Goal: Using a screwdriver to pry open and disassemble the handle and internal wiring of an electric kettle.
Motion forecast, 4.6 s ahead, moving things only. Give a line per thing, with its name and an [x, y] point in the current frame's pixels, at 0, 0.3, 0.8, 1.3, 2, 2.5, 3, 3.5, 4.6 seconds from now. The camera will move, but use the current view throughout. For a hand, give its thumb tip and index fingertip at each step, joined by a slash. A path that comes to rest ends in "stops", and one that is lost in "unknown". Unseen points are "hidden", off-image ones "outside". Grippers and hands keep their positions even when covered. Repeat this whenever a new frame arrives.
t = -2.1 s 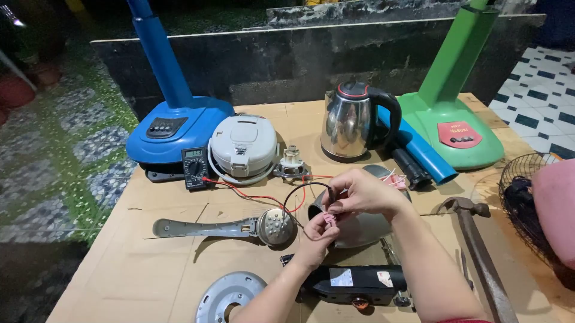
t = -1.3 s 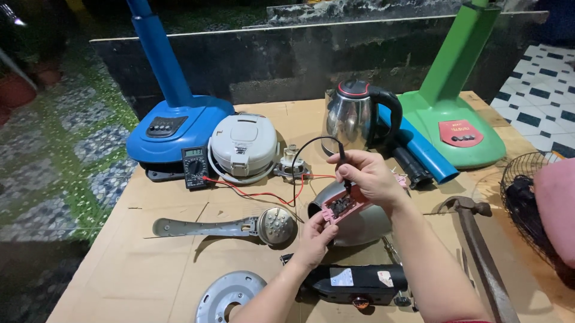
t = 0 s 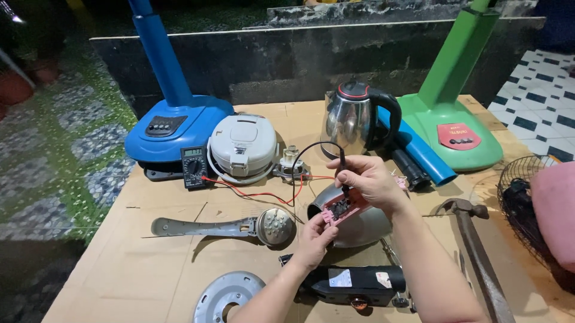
black multimeter probe: [344, 174] [346, 168] [345, 171] [342, 177] [343, 178] [353, 165] [349, 167] [349, 167] [347, 176]
right hand: [338, 173]/[328, 167] [340, 165]/[334, 159] [339, 168]/[335, 166] [336, 175]/[332, 173] [335, 177]/[330, 173] [346, 159]/[342, 157] [341, 164]/[338, 161] [343, 162]/[339, 160] [339, 178]/[333, 174]

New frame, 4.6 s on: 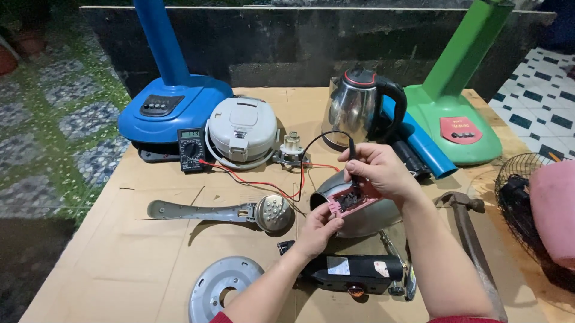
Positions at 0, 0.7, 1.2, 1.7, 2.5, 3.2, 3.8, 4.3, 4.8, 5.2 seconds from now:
left hand: [343, 220]/[343, 204] [345, 218]/[345, 204] [345, 219]/[345, 206] [345, 218]/[345, 203] [352, 217]/[352, 207] [341, 227]/[343, 220] stops
right hand: [345, 166]/[339, 161] [342, 165]/[336, 158] [341, 173]/[337, 168] [344, 161]/[339, 158] [352, 150]/[344, 145] [382, 153]/[383, 154] [373, 165]/[369, 161] [369, 163]/[365, 160] [365, 157]/[367, 159] [353, 174]/[357, 167]

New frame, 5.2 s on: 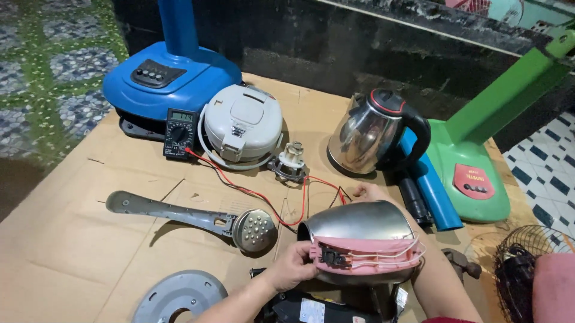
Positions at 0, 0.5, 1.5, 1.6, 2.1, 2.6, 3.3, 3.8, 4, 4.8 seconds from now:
steel kettle with pink handle: [359, 243] [360, 243] [359, 243] [358, 242] [357, 243] [356, 245] [349, 254] [343, 254] stops
red multimeter probe: hidden hidden hidden hidden [404, 148] [394, 170] [331, 213] [320, 211] [325, 209] [349, 212]
left hand: [326, 267]/[331, 262] [325, 267]/[331, 263] [321, 269]/[322, 268] [324, 266]/[317, 269] [325, 264]/[327, 264] [324, 266]/[332, 259] [326, 264]/[330, 253] [324, 264]/[324, 253] [323, 269]/[324, 257] [327, 281]/[335, 251]
right hand: [350, 204]/[356, 196] [355, 200]/[362, 203] [361, 182]/[362, 181] [372, 174]/[371, 169] [393, 163]/[395, 142] [383, 171]/[378, 150] [325, 224]/[332, 153] [316, 212]/[315, 150] [321, 198]/[336, 140] [332, 221]/[339, 189]

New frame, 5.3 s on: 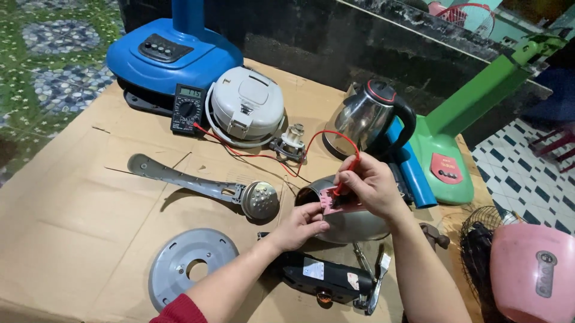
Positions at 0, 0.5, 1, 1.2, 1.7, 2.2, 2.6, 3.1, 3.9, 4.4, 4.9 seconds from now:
right hand: [336, 172]/[335, 173] [334, 180]/[334, 175] [334, 181]/[334, 175] [331, 183]/[333, 179] [331, 184]/[331, 180] [331, 184]/[331, 180] [331, 185]/[331, 180] [339, 173]/[338, 170] [332, 179]/[334, 172] stops

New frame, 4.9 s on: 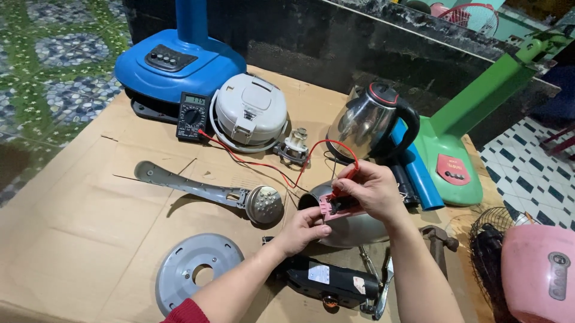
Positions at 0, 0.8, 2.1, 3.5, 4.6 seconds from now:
red multimeter probe: [346, 181] [347, 181] [347, 183] [355, 188] [336, 201]
right hand: [334, 183]/[334, 177] [334, 183]/[336, 178] [335, 187]/[335, 181] [341, 196]/[341, 188] [325, 206]/[322, 205]

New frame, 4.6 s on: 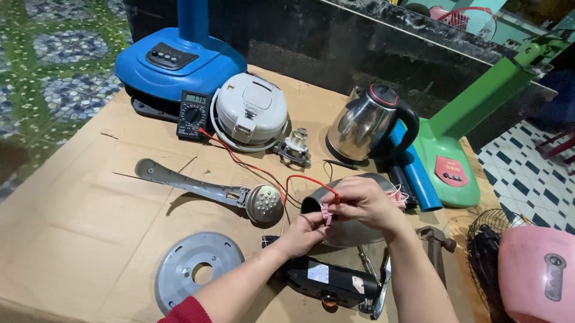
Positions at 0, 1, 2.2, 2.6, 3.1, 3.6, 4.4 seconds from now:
red multimeter probe: [336, 202] [354, 176] [349, 166] [347, 173] [352, 176] [352, 180] [365, 176]
right hand: [325, 207]/[323, 205] [346, 173]/[342, 167] [349, 158]/[341, 155] [342, 169]/[337, 166] [347, 174]/[342, 170] [347, 182]/[342, 174] [363, 165]/[359, 164]

